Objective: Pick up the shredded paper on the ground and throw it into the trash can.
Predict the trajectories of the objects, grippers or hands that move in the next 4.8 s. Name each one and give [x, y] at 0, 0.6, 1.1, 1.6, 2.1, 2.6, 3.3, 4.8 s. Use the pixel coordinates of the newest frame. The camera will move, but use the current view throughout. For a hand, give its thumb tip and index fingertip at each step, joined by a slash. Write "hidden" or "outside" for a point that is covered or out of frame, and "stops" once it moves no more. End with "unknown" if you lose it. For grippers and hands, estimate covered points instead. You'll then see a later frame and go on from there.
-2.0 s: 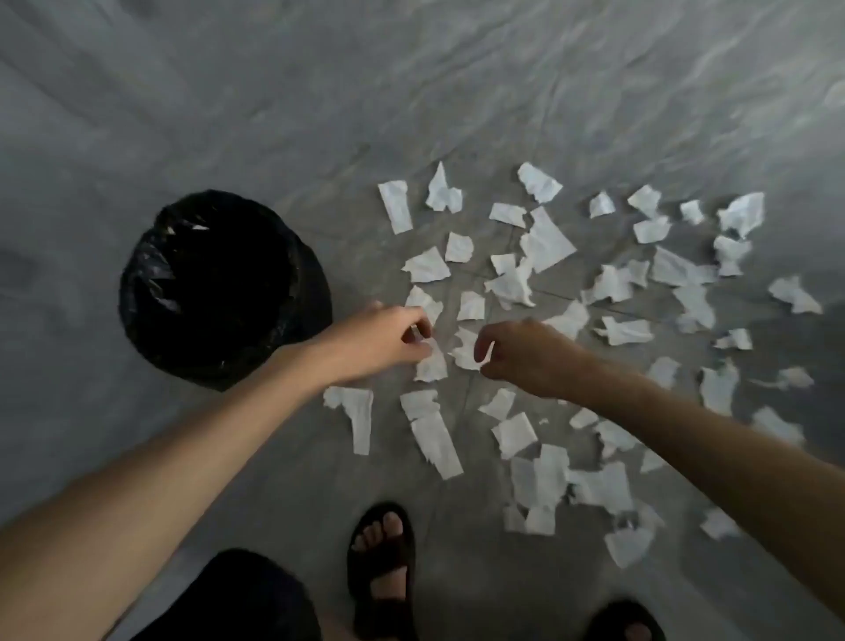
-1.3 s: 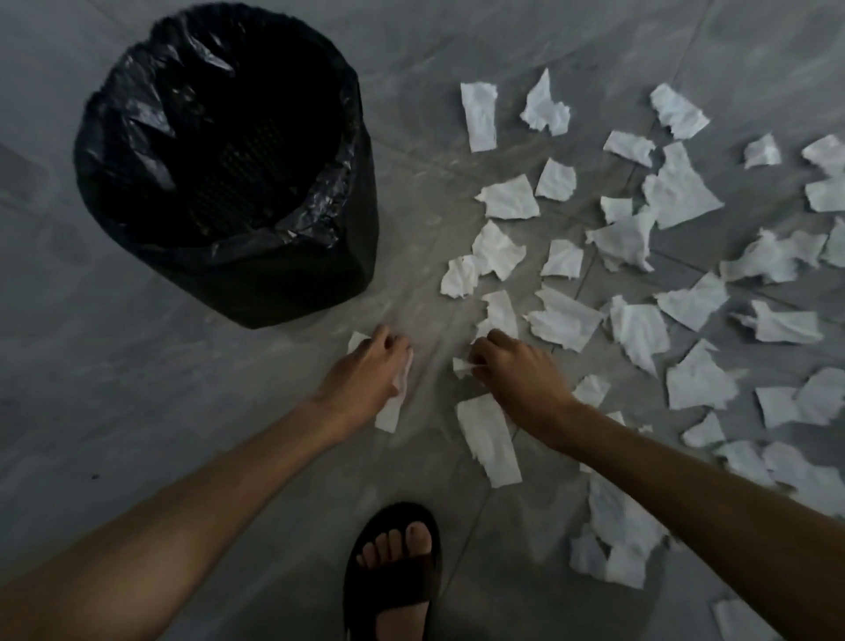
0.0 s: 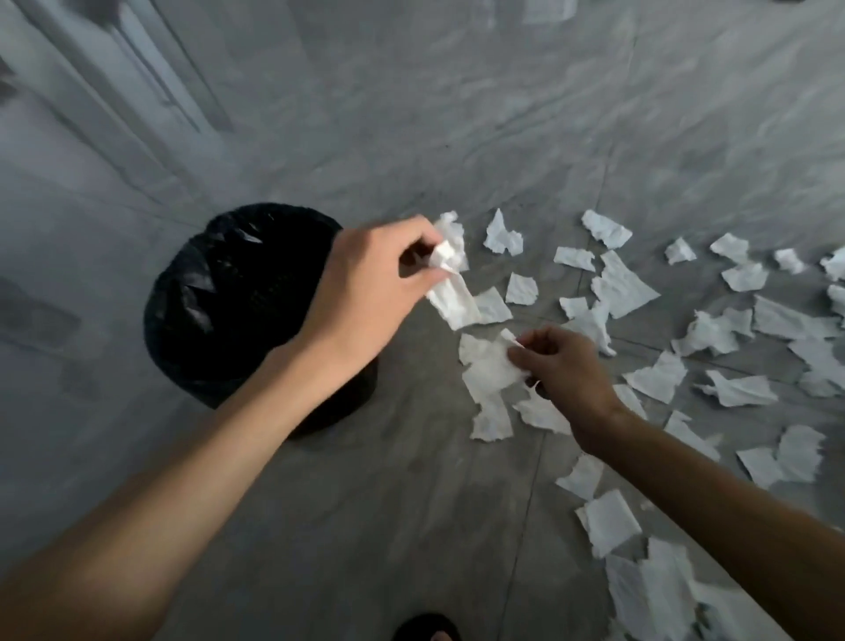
bent white paper strip: [450, 284] [273, 344] hidden hidden hidden hidden hidden hidden
wide white paper strip: [494, 366] [272, 271] [287, 327] hidden hidden hidden hidden hidden
ragged white paper scraps: [491, 419] [491, 419] [491, 419] [500, 427] [565, 415] [548, 382] [280, 319] hidden
squarish white paper scraps: [582, 477] [582, 477] [582, 477] [581, 469] [600, 513] [602, 413] [297, 236] hidden
torn white paper scraps: [479, 351] [479, 351] [479, 351] [479, 351] [479, 351] [479, 351] [479, 351] [504, 342]
left hand: [446, 273]/[437, 259] [246, 310]/[248, 281] [449, 332]/[459, 297] [498, 438]/[499, 409] [555, 432]/[556, 424] [546, 378]/[553, 375] [264, 318]/[270, 299] [502, 340]/[496, 339]
right hand: [510, 350]/[515, 352] [281, 254]/[287, 238] [522, 388]/[514, 375] [585, 480]/[582, 465] [607, 500]/[608, 493] [598, 424]/[603, 421] [313, 237]/[310, 232] [598, 338]/[593, 331]

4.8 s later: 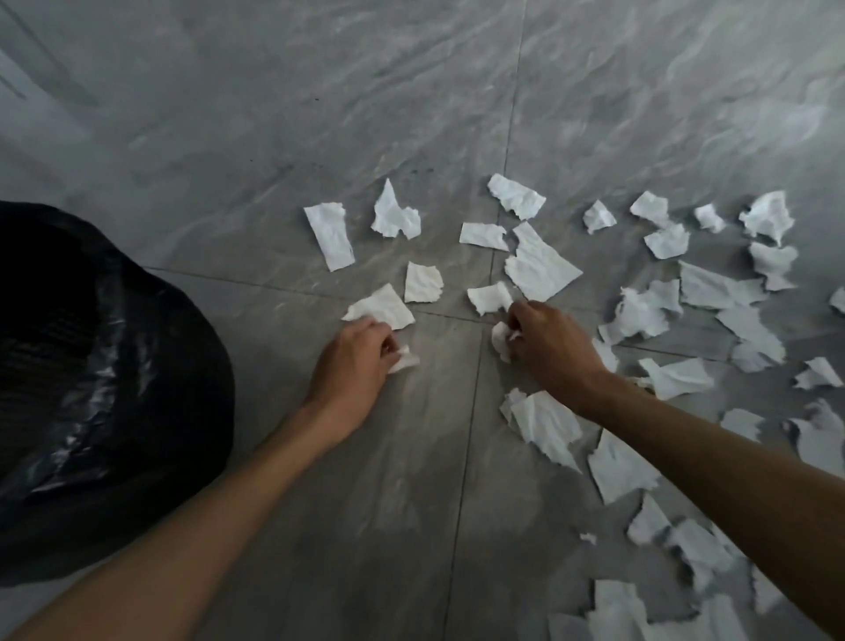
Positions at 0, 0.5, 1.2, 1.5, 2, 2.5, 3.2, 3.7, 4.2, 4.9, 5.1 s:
torn white paper scraps: [401, 358] [399, 336] outside outside hidden hidden hidden hidden hidden hidden hidden
crumpled white paper scraps: [503, 340] [523, 329] [41, 202] outside hidden hidden hidden hidden hidden hidden hidden
rectangular white paper scraps: [330, 235] [330, 235] [330, 235] [330, 235] [330, 235] [330, 235] [328, 214] [354, 240] [266, 241] outside hidden
small white paper scraps: [483, 235] [483, 235] [483, 235] [483, 235] [483, 235] [483, 235] [467, 250] [427, 240] [368, 259] outside hidden
left hand: [401, 354]/[393, 354] [395, 338]/[389, 338] outside outside [99, 264]/[102, 220] [385, 273]/[372, 239] [361, 244]/[355, 246] [355, 235]/[349, 233] [261, 225]/[258, 221] outside outside
right hand: [517, 334]/[510, 327] [533, 316]/[531, 327] [103, 247]/[82, 220] outside [385, 290]/[368, 280] [467, 313]/[470, 310] [479, 249]/[476, 248] [417, 246]/[418, 238] [374, 262]/[377, 260] outside [17, 310]/[17, 240]

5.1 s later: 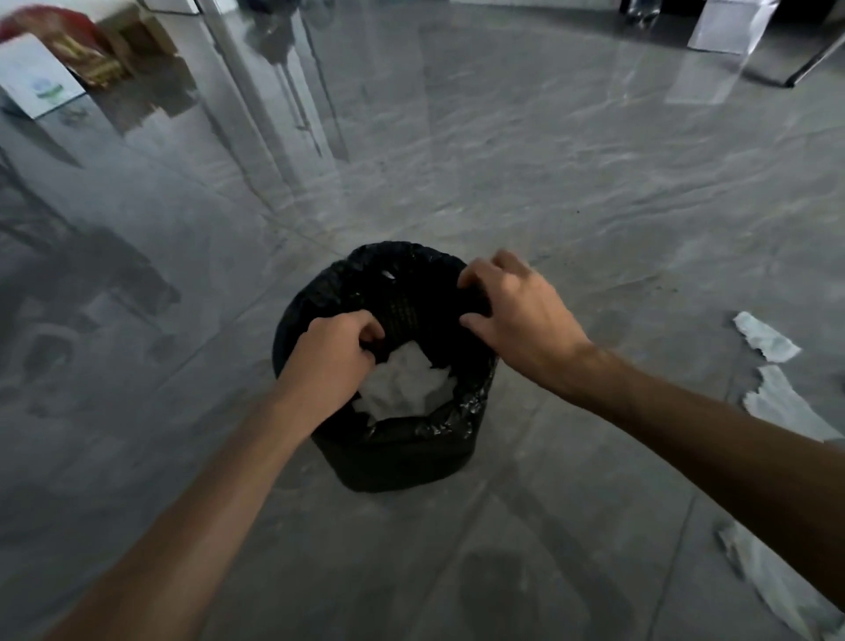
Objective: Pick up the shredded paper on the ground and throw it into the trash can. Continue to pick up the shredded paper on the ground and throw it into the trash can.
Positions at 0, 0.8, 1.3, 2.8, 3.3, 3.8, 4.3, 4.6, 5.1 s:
left hand: [365, 348]/[386, 330] [671, 370]/[687, 362] outside outside outside outside outside outside outside
right hand: [464, 321]/[473, 282] [713, 363]/[706, 382] outside outside outside outside outside outside outside

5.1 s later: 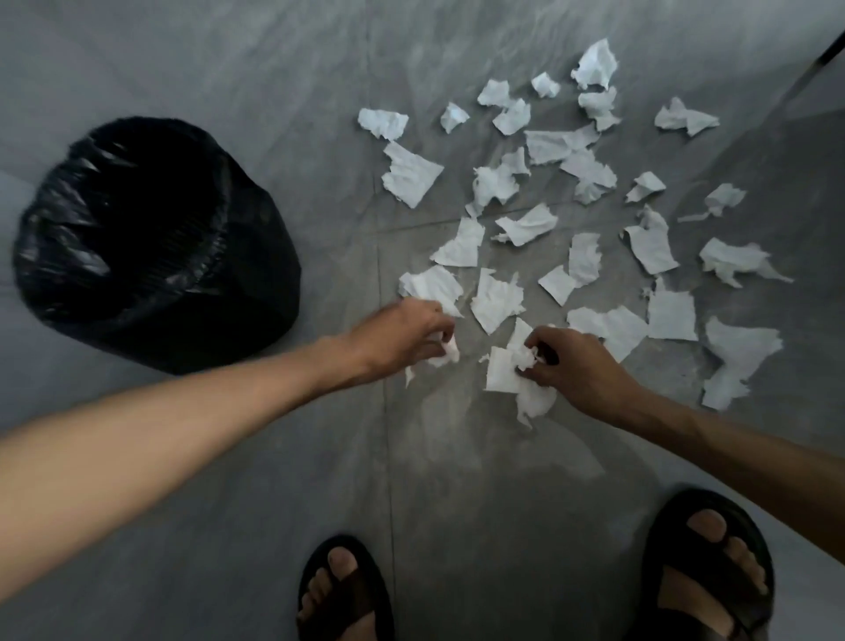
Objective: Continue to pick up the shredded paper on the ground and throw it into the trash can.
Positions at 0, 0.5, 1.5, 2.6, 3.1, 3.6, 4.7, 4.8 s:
bunch of white paper scraps: [442, 350] [155, 105] hidden hidden hidden hidden hidden hidden
bunch of white paper scraps: [516, 373] [319, 211] hidden hidden hidden hidden hidden hidden
triangular white paper scraps: [409, 174] [409, 174] [409, 174] [419, 178] [403, 121] [386, 84] hidden hidden
crumpled white paper scraps: [498, 181] [498, 181] [498, 181] [456, 108] [470, 110] [429, 123] hidden hidden
left hand: [443, 348]/[441, 337] [168, 107]/[156, 103] [183, 155]/[182, 125] [419, 190]/[410, 191] [401, 128]/[395, 134] [387, 93]/[380, 92] [130, 198]/[113, 160] [155, 164]/[141, 123]
right hand: [518, 368]/[528, 362] [335, 206]/[345, 204] [277, 116]/[271, 112] [454, 95]/[455, 95] [462, 99]/[465, 98] [425, 123]/[419, 122] [166, 134]/[151, 127] [201, 107]/[186, 103]

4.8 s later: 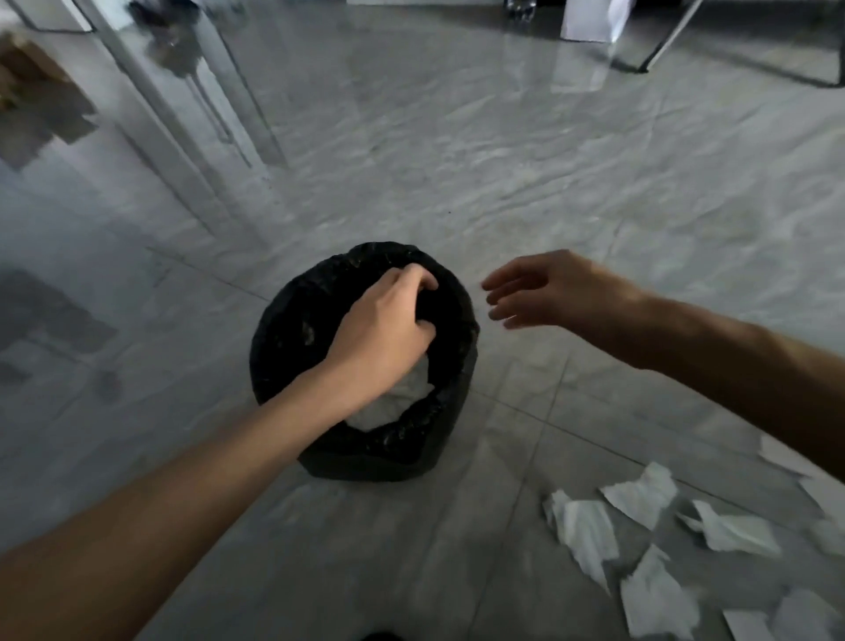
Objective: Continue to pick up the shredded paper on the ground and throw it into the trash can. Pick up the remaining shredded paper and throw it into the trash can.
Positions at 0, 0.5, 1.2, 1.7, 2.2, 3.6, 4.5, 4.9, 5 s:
large wrinkled white paper scraps: [584, 531] [584, 531] [586, 537] [663, 613] [699, 400] hidden hidden hidden hidden
folded white paper scraps: [733, 531] [733, 531] [637, 501] [752, 531] [704, 464] hidden hidden hidden hidden
left hand: [424, 320]/[434, 284] [630, 467]/[651, 440] [582, 527]/[579, 522] [660, 590]/[661, 586] [691, 396]/[682, 388] [544, 369]/[557, 351] outside outside outside
right hand: [498, 308]/[483, 292] [714, 545]/[706, 513] [661, 502]/[647, 481] [753, 534]/[786, 557] [690, 463]/[690, 471] [633, 408]/[615, 395] outside outside outside

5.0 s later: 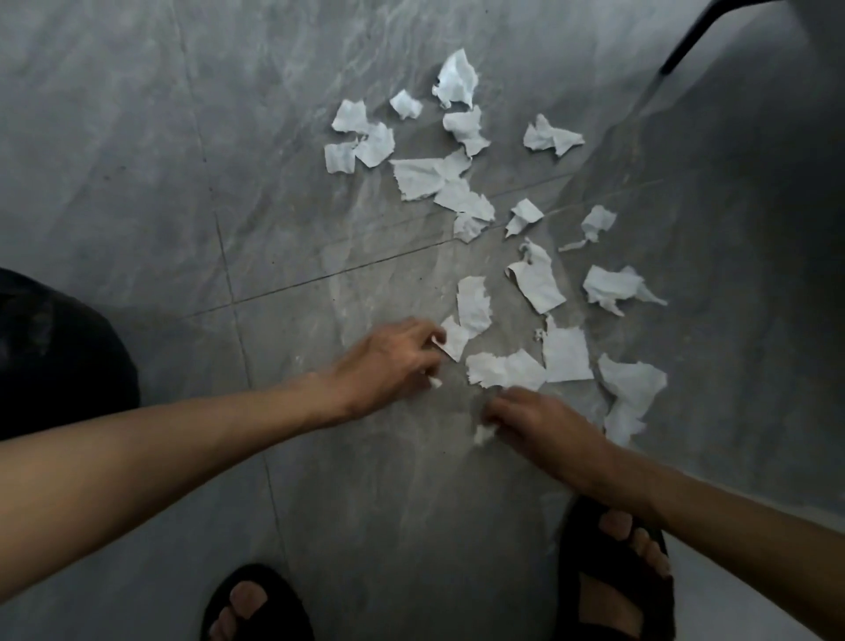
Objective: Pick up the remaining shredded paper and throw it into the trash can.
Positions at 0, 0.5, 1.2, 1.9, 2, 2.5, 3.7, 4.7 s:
small white paper scraps: [433, 381] [457, 331] [439, 292] [28, 204] outside hidden hidden hidden
ragged white paper scraps: [485, 431] [495, 396] [490, 338] [236, 231] [83, 219] outside hidden hidden
oblong white paper scrap: [535, 278] [535, 278] [535, 278] [535, 278] [535, 278] [535, 278] [535, 278] [550, 297]
large white paper scraps: [565, 353] [565, 353] [565, 353] [565, 353] [565, 353] [565, 353] [565, 353] [616, 412]
left hand: [434, 378]/[425, 370] [450, 340]/[457, 325] [435, 279]/[432, 276] outside outside outside [450, 312]/[455, 280] [537, 290]/[536, 291]
right hand: [499, 432]/[485, 423] [520, 393]/[511, 388] [503, 348]/[505, 344] [241, 248]/[249, 251] [115, 239]/[127, 242] outside [552, 362]/[546, 330] [634, 392]/[630, 382]

